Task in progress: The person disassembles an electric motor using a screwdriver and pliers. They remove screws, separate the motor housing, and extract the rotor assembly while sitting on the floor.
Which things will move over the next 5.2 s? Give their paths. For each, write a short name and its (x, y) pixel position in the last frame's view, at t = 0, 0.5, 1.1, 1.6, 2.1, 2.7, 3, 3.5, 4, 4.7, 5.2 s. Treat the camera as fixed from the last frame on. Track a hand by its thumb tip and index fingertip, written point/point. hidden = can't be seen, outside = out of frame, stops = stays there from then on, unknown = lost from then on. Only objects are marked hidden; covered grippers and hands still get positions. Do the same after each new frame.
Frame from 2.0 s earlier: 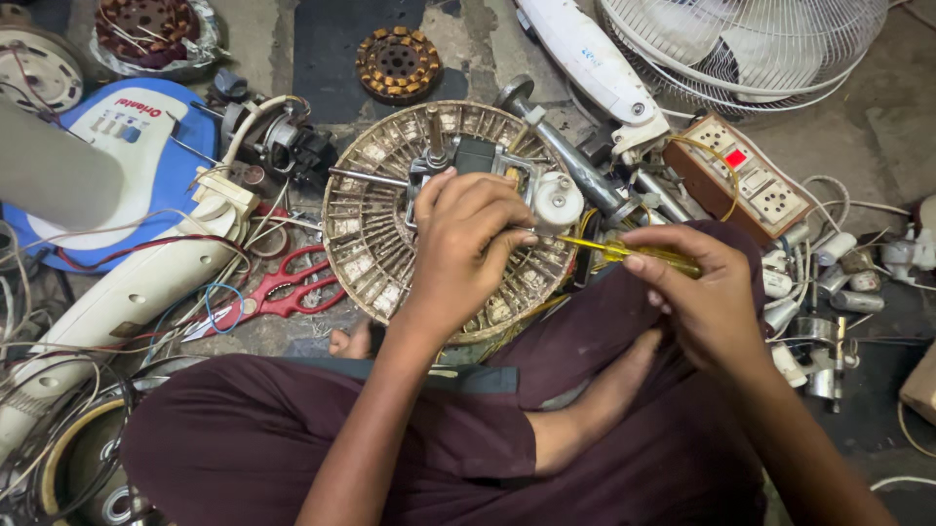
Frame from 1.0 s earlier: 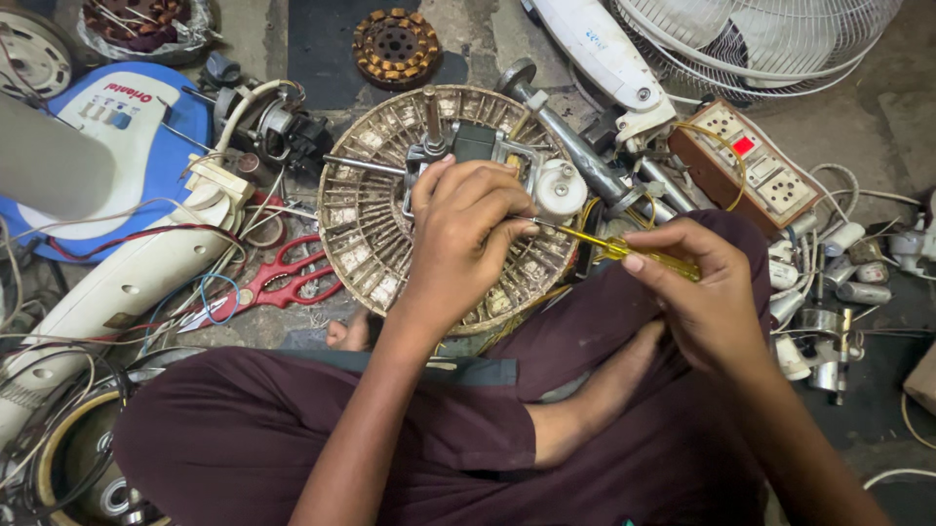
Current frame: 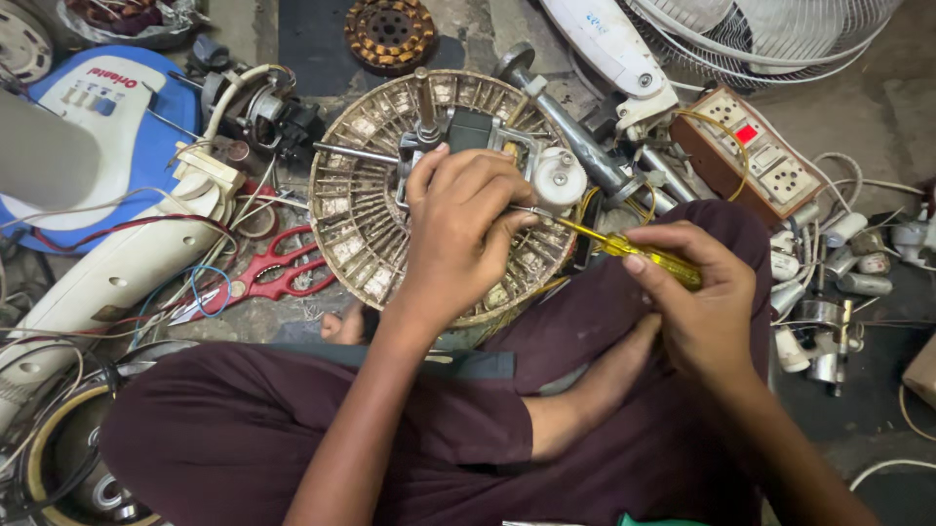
yellow-handled screwdriver: (620, 245) (616, 245) (620, 238) (613, 231) (604, 231) (610, 224) (607, 236) (602, 235) (602, 239) (611, 231) (616, 226)
left hand: (523, 216)/(524, 200) (528, 222)/(522, 203) (529, 223)/(525, 201) (531, 222)/(526, 203) (532, 222)/(528, 211) (533, 224)/(525, 206) (521, 234)/(519, 178) (483, 214)/(488, 202) (489, 211)/(488, 197) (494, 216)/(496, 199) (485, 212)/(506, 192)
right hand: (632, 267)/(634, 242) (629, 264)/(630, 240) (637, 251)/(643, 232) (610, 250)/(624, 231) (620, 241)/(612, 237) (615, 237)/(623, 214) (608, 245)/(612, 226) (617, 244)/(617, 229) (613, 249)/(612, 234) (623, 254)/(623, 220) (618, 244)/(626, 220)

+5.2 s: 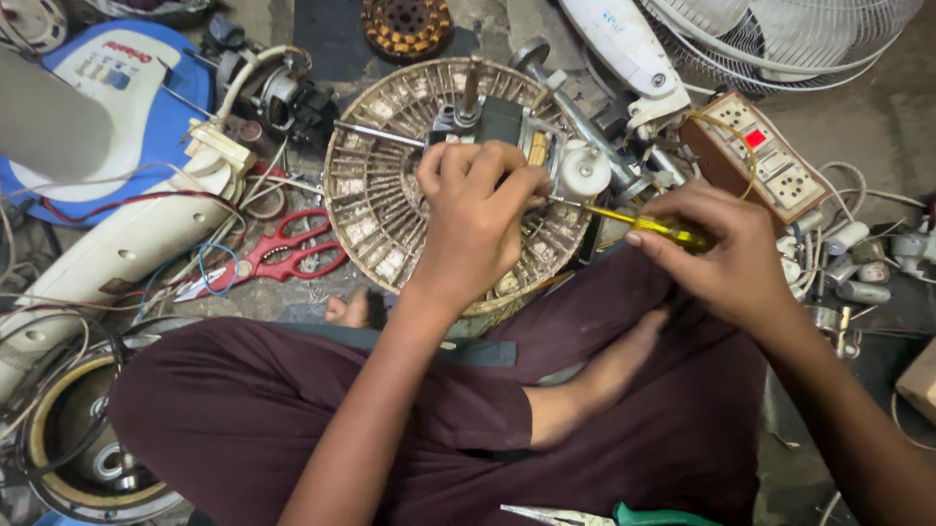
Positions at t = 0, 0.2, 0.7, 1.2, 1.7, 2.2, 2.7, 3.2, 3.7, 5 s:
yellow-handled screwdriver: (641, 224) (638, 225) (650, 225) (616, 223) (623, 215) (625, 195) (623, 190) (604, 196) (616, 192) (584, 393)
electric fan motor with white gear: (500, 139) (503, 141) (503, 143) (504, 146) (504, 147) (501, 149) (500, 147) (494, 150) (490, 155) (514, 158)
green-handled needle-nose pliers: (617, 517) (617, 517) (617, 517) (617, 517) (617, 517) (617, 517) (617, 517) (617, 517) (617, 517) (674, 386)
left hand: (514, 201)/(538, 182) (533, 197)/(549, 183) (552, 205)/(565, 198) (560, 206)/(560, 199) (562, 205)/(559, 198) (561, 198)/(554, 196) (562, 204)/(554, 198) (561, 202)/(552, 197) (557, 205)/(546, 201) (503, 115)/(468, 121)
right hand: (642, 242)/(651, 217) (636, 244)/(649, 214) (659, 246)/(647, 231) (643, 249)/(633, 238) (653, 243)/(628, 242) (651, 245)/(651, 215) (657, 228)/(670, 220) (641, 241)/(618, 168) (615, 194)/(645, 190) (690, 476)/(651, 406)

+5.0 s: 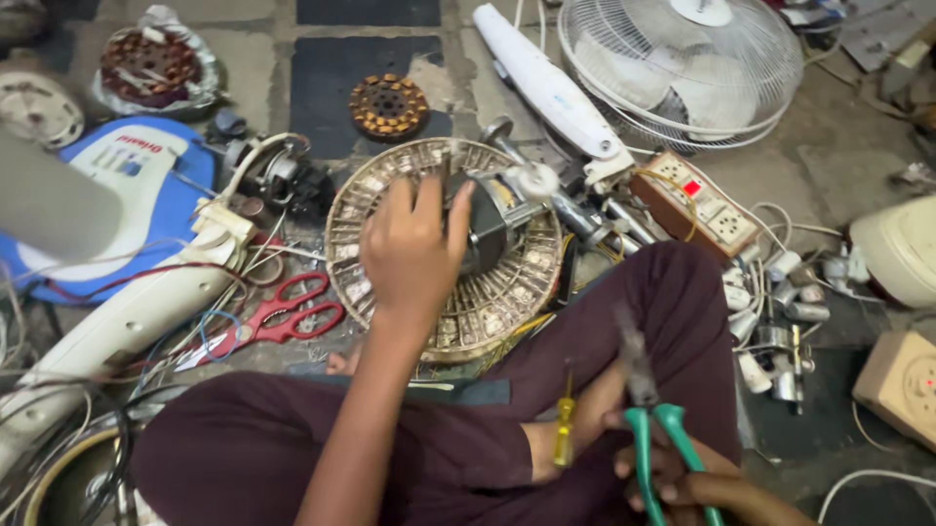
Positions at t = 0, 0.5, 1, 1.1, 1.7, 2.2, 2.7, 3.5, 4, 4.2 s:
green-handled needle-nose pliers: (648, 412) (590, 379) (602, 329) (608, 303) (600, 268) (633, 256) (609, 303) (593, 312) stops
left hand: (470, 189)/(442, 196) (523, 258)/(445, 170) (512, 270)/(448, 174) (510, 268)/(448, 174) (505, 268)/(451, 175) (500, 270)/(443, 177) (497, 271)/(435, 183) stops
right hand: (678, 500)/(633, 439) (627, 452)/(592, 407) (611, 380)/(607, 338) (598, 340)/(606, 292) (585, 291)/(609, 258) (602, 269)/(612, 259) (595, 352)/(587, 326) (601, 367)/(569, 340) (601, 371)/(571, 333) (602, 372)/(572, 333)

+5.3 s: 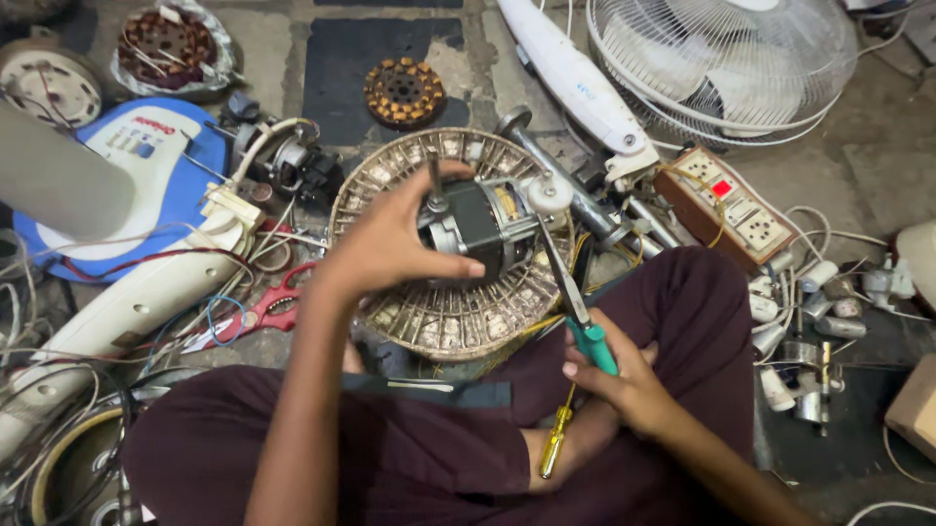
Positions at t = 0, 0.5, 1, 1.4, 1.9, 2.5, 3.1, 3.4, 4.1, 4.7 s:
electric fan motor with white gear: (478, 226) (466, 238) (463, 240) (461, 243) (456, 246) (450, 238) stops
green-handled needle-nose pliers: (584, 326) (568, 335) (563, 335) (562, 338) hidden hidden hidden hidden hidden hidden
long metal motor bolt: (519, 229) (519, 229) (519, 229) (519, 229) (519, 229) (519, 229) (550, 255) (559, 263) (586, 270) (581, 270)
left hand: (466, 280)/(459, 184) (454, 275)/(455, 190) (454, 278)/(449, 195) (452, 283)/(450, 201) (440, 271)/(449, 204) (436, 273)/(462, 194) stops
right hand: (571, 374)/(571, 327) (543, 372)/(554, 335) (535, 378)/(546, 338) (537, 378)/(548, 339) (620, 397)/(599, 338) (572, 259)/(543, 230) (596, 254)/(580, 243) (612, 261)/(598, 247) (623, 271)/(616, 280) (617, 271)/(611, 285)

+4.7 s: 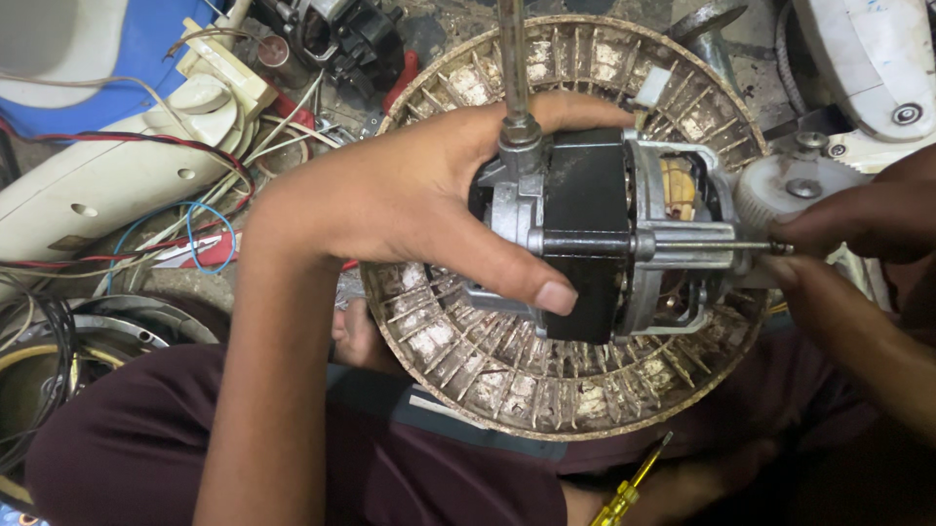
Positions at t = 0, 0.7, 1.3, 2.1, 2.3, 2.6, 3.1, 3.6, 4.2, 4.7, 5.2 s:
long metal motor bolt: (721, 245) (722, 246) (725, 251) (736, 253) (737, 253) (738, 256) (737, 253) (741, 248) (736, 251) (734, 252) (738, 260)
right hand: (771, 261)/(745, 269) (757, 275)/(735, 277) (800, 273)/(780, 237) (789, 268)/(758, 268) (781, 260)/(742, 264) (764, 274)/(740, 283) (784, 286)/(764, 288) (803, 264)/(789, 244) (786, 292)/(780, 238) (794, 278)/(781, 238) (802, 277)/(783, 252)

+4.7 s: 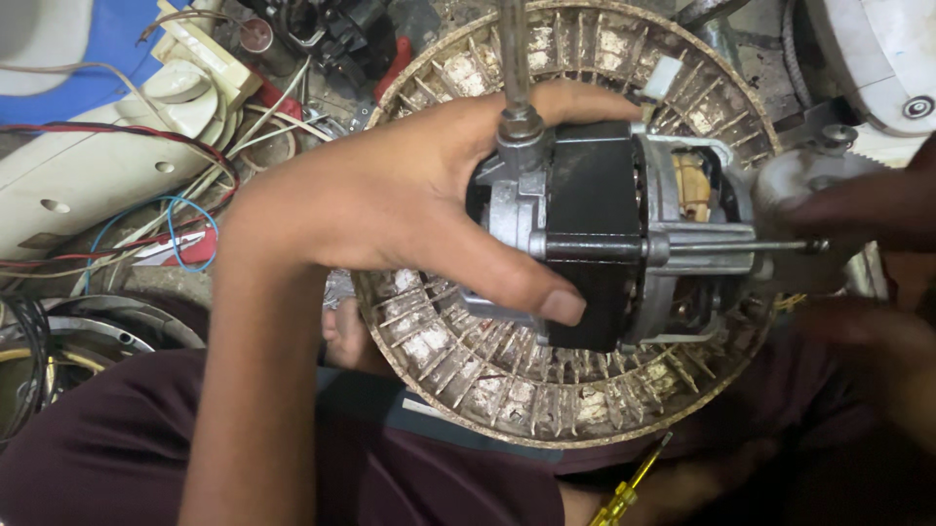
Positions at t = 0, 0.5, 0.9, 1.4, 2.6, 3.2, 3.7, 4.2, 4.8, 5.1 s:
long metal motor bolt: (749, 245) (750, 254) (755, 260) (755, 258) (748, 273) (762, 276) (764, 280) (773, 284) stops
left hand: (560, 319)/(644, 134) (566, 321)/(655, 132) (564, 326)/(656, 135) (570, 329)/(654, 130) (566, 333)/(658, 121) (574, 339)/(658, 123) (567, 340)/(656, 128) stops
right hand: (808, 273)/(796, 230) (815, 271)/(796, 244) (801, 282)/(801, 246) (815, 286)/(797, 257) (821, 290)/(818, 257) (823, 298)/(832, 269) (839, 322)/(827, 303) (842, 319)/(824, 300) (830, 314)/(817, 298) (819, 322)/(813, 306)

